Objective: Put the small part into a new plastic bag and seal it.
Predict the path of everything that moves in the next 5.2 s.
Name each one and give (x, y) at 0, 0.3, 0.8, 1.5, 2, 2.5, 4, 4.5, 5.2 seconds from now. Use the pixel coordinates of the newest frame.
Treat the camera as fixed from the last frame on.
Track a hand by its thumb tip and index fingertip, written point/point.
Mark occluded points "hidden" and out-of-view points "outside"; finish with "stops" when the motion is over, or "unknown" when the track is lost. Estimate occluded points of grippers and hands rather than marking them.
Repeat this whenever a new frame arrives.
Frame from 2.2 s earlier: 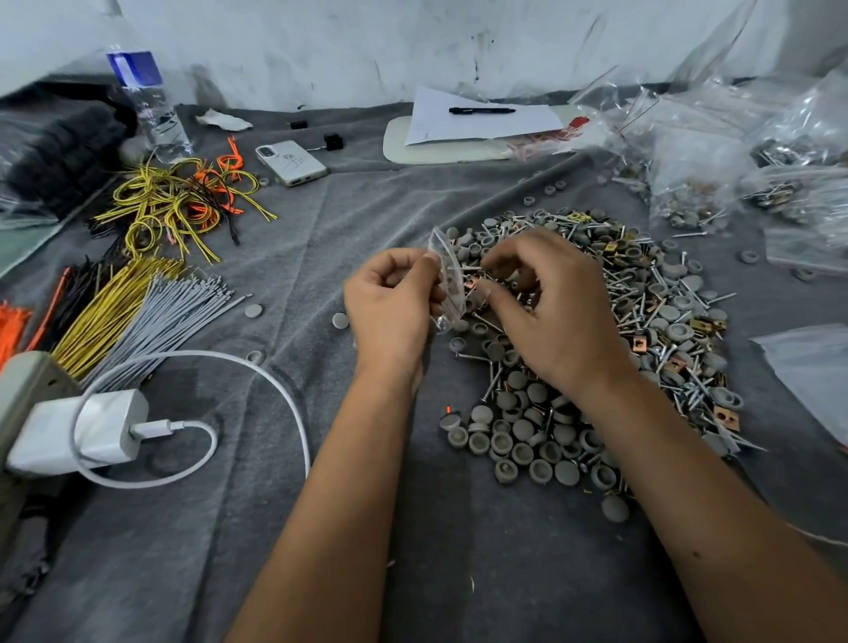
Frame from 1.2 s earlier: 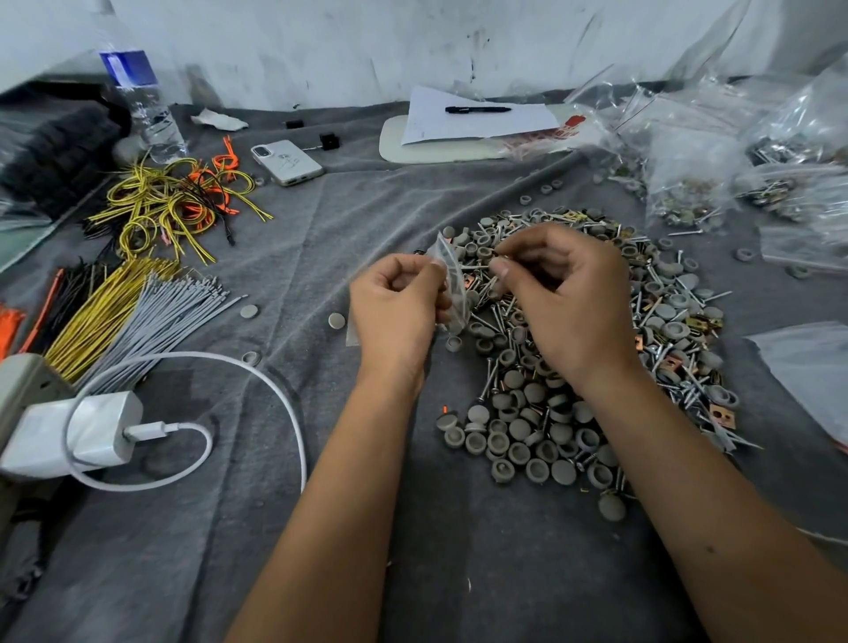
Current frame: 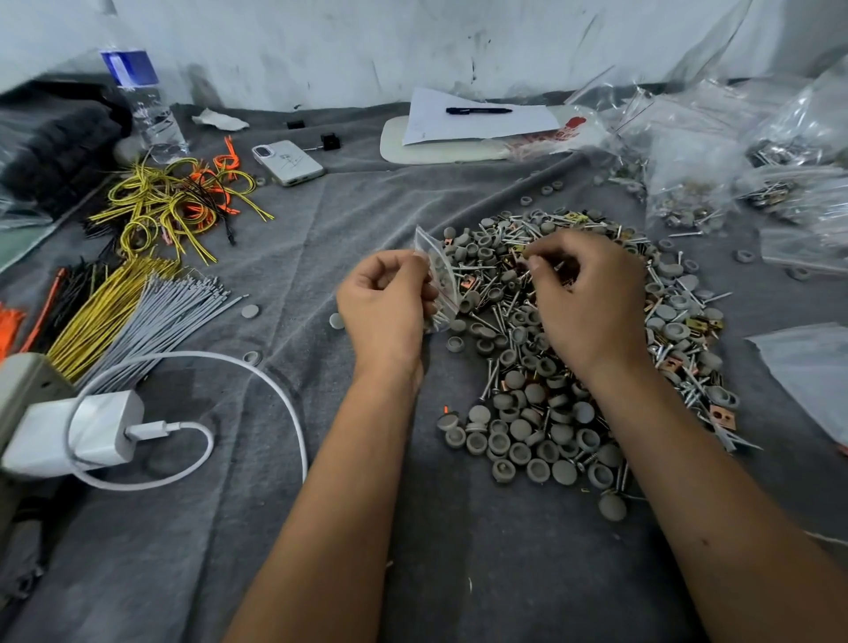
clear zip bag with hardware: (437, 276) (418, 276) (421, 276) (425, 279) (424, 277) (420, 274) (462, 266) (451, 273) (436, 270)
left hand: (421, 264)/(426, 266) (401, 264)/(403, 266) (404, 263)/(407, 268) (406, 263)/(410, 266) (407, 265)/(411, 266) (403, 262)/(407, 268) (460, 272)/(468, 280) (432, 269)/(438, 274) (419, 266)/(423, 272)
right hand: (535, 254)/(527, 245) (508, 286)/(510, 272) (484, 300)/(453, 275) (460, 314)/(452, 294) (462, 319)/(446, 311) (454, 326)/(458, 308) (484, 293)/(477, 277) (549, 244)/(544, 229) (483, 308)/(491, 281)

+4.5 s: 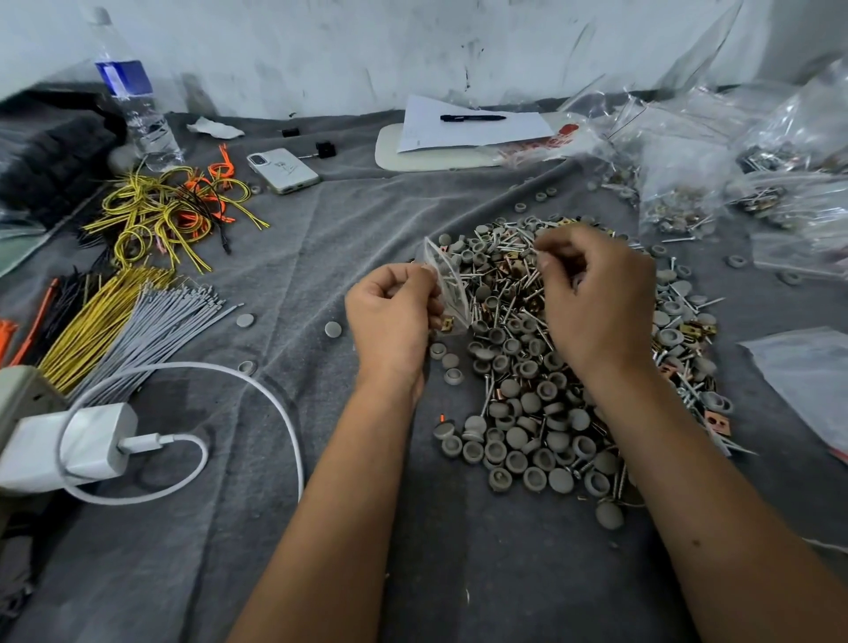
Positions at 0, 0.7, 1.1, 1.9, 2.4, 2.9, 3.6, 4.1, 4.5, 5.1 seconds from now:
small metal part: hidden hidden hidden hidden hidden hidden hidden hidden (512, 274) (470, 285)
left hand: (428, 277)/(434, 282) (414, 274)/(418, 280) (415, 273)/(422, 280) (457, 282)/(463, 287) (436, 274)/(441, 279) (417, 269)/(422, 274) (421, 274)/(426, 278) (424, 275)/(429, 279) (427, 275)/(431, 282) (451, 282)/(457, 286)
right hand: (544, 252)/(538, 237) (479, 315)/(486, 288) (488, 314)/(481, 301) (473, 302)/(481, 284) (489, 293)/(473, 279) (487, 303)/(492, 281) (508, 274)/(518, 254) (510, 273)/(499, 264) (517, 268)/(510, 257) (479, 291)/(476, 274)

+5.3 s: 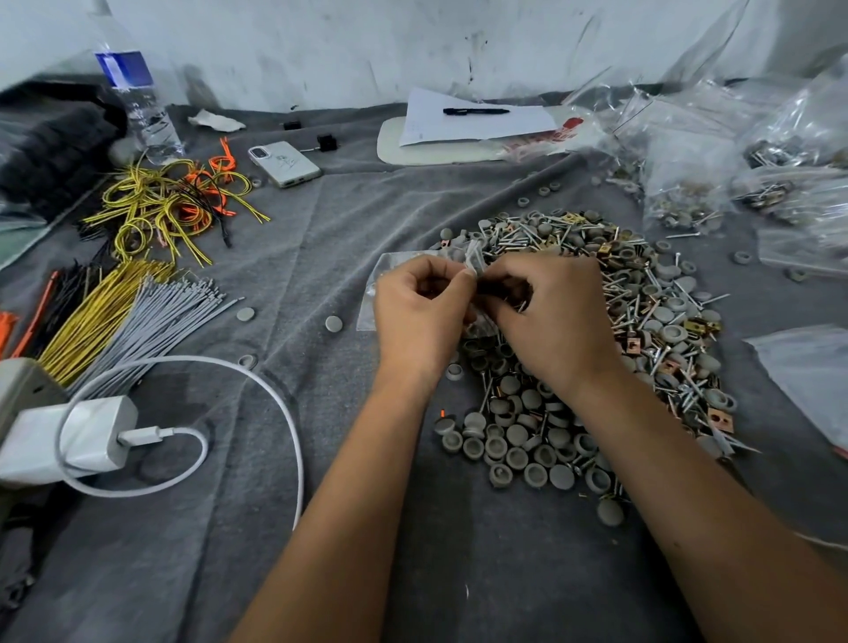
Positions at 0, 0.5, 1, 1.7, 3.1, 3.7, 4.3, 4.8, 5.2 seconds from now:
clear zip bag with hardware: (461, 262) (451, 273) (448, 272) (440, 268) (402, 263) (413, 265) (439, 272) (451, 257) (462, 268)
left hand: (462, 277)/(468, 284) (430, 269)/(435, 272) (429, 268)/(434, 271) (420, 266)/(427, 269) (385, 261)/(392, 266) (397, 263)/(400, 268) (424, 270)/(429, 274) (454, 274)/(461, 279) (456, 270)/(464, 278)
right hand: (478, 295)/(475, 278) (501, 300)/(496, 287) (497, 322)/(495, 291) (482, 304)/(491, 269) (461, 313)/(452, 289) (469, 319)/(464, 310) (503, 272)/(485, 260) (480, 282)/(477, 265) (485, 285)/(473, 265)

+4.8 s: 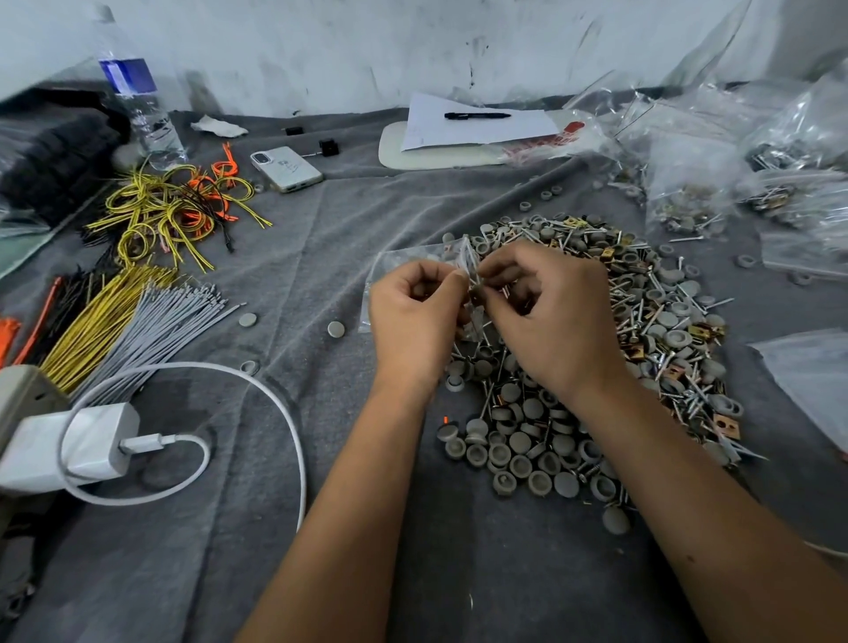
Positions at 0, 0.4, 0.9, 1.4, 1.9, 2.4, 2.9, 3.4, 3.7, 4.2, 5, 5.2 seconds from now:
clear zip bag with hardware: (453, 262) (464, 273) (441, 275) (441, 276) (441, 278) (448, 279) (457, 265) (456, 271) (442, 260) (468, 267) (491, 284) (488, 295)
left hand: (457, 279)/(464, 284) (458, 276)/(466, 283) (426, 268)/(428, 279) (427, 270)/(431, 283) (428, 271)/(430, 285) (433, 272)/(438, 279) (455, 279)/(463, 283) (437, 263)/(443, 267) (417, 245)/(427, 254) (388, 221)/(436, 231) (459, 245)/(464, 247) (469, 255)/(471, 256)
right hand: (483, 288)/(480, 270) (487, 290)/(475, 271) (489, 303)/(488, 285) (504, 297)/(507, 288) (504, 300)/(506, 291) (487, 281)/(495, 269) (483, 292)/(476, 272) (481, 254)/(487, 250) (474, 268)/(473, 264) (524, 183)/(511, 194) (532, 207)/(523, 215) (519, 218)/(506, 232)

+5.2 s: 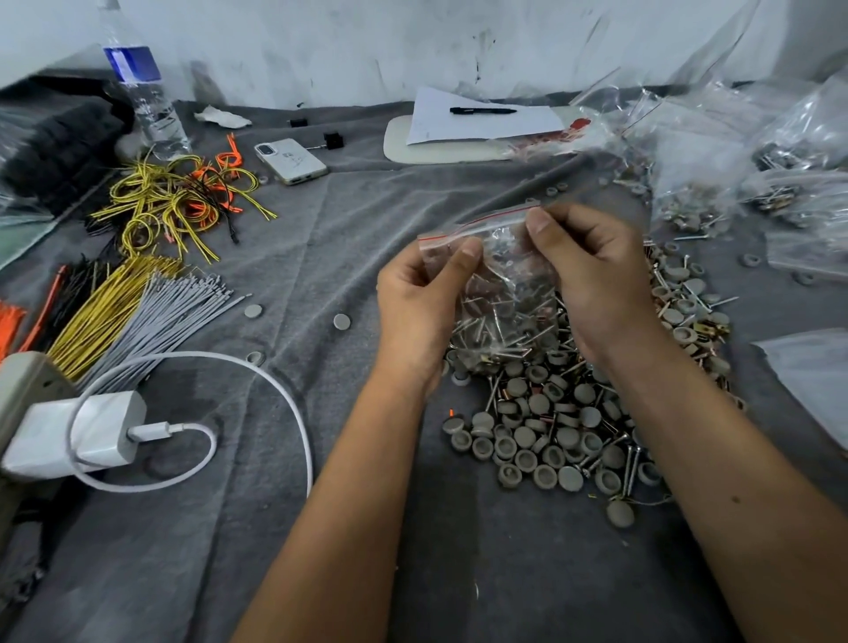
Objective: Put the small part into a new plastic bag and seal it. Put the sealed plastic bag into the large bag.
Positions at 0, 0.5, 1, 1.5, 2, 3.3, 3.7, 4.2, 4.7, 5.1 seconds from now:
clear zip bag with hardware: (496, 289) (496, 302) (500, 301) (499, 304) (503, 310) (529, 260) (471, 228) (612, 161) (708, 155) (710, 166)
left hand: (477, 249)/(479, 250) (485, 262)/(486, 258) (471, 253)/(476, 257) (474, 258)/(477, 261) (475, 255)/(481, 260) (524, 313)/(515, 313) (488, 269)/(490, 276) (598, 203)/(605, 210) (718, 198)/(708, 196) (801, 362)/(785, 313)
right hand: (528, 213)/(515, 226) (507, 236)/(503, 246) (512, 239)/(503, 249) (503, 254)/(502, 258) (494, 261)/(491, 266) (589, 190)/(569, 204) (512, 242)/(509, 260) (659, 167)/(649, 183) (779, 168)/(779, 176) (834, 342)/(819, 328)

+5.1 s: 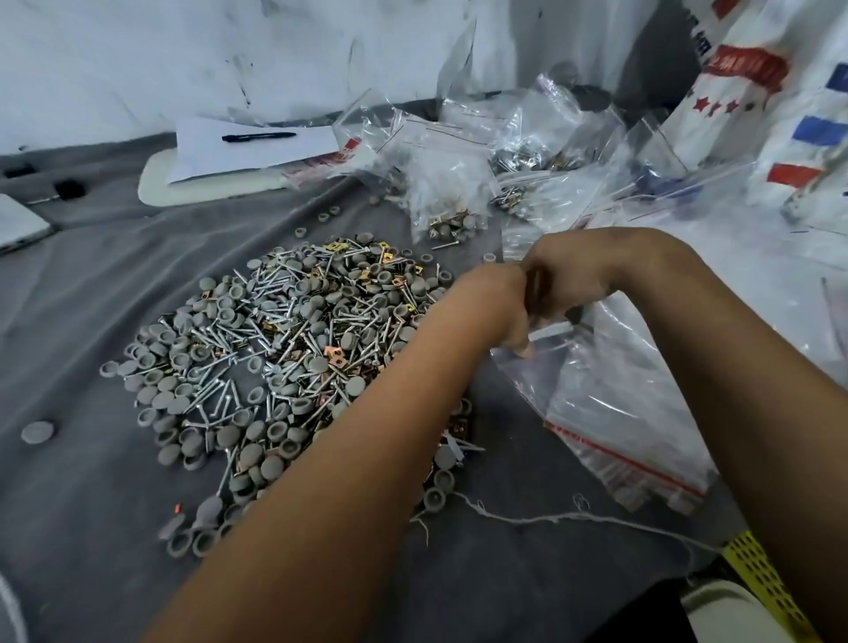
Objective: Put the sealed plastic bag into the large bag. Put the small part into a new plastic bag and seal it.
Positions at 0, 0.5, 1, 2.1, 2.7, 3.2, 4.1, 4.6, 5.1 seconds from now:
empty clear zip bag: (583, 384) (529, 336) (514, 308) (317, 248) (103, 409) (124, 405) (125, 389) (99, 373) (93, 376)
left hand: (525, 346)/(512, 303) (477, 267)/(489, 268) (568, 375)/(549, 344) (235, 221)/(277, 249) (78, 341)/(99, 374) (114, 299)/(110, 357) (186, 345)/(200, 363) (215, 344)/(196, 354) (181, 361)/(201, 362)
right hand: (543, 323)/(528, 315) (521, 269)/(516, 249) (539, 285)/(544, 277) (358, 245)/(361, 232) (219, 358)/(225, 317) (215, 341)/(226, 311) (207, 340)/(220, 313) (219, 343)/(208, 313) (205, 353)/(202, 324)

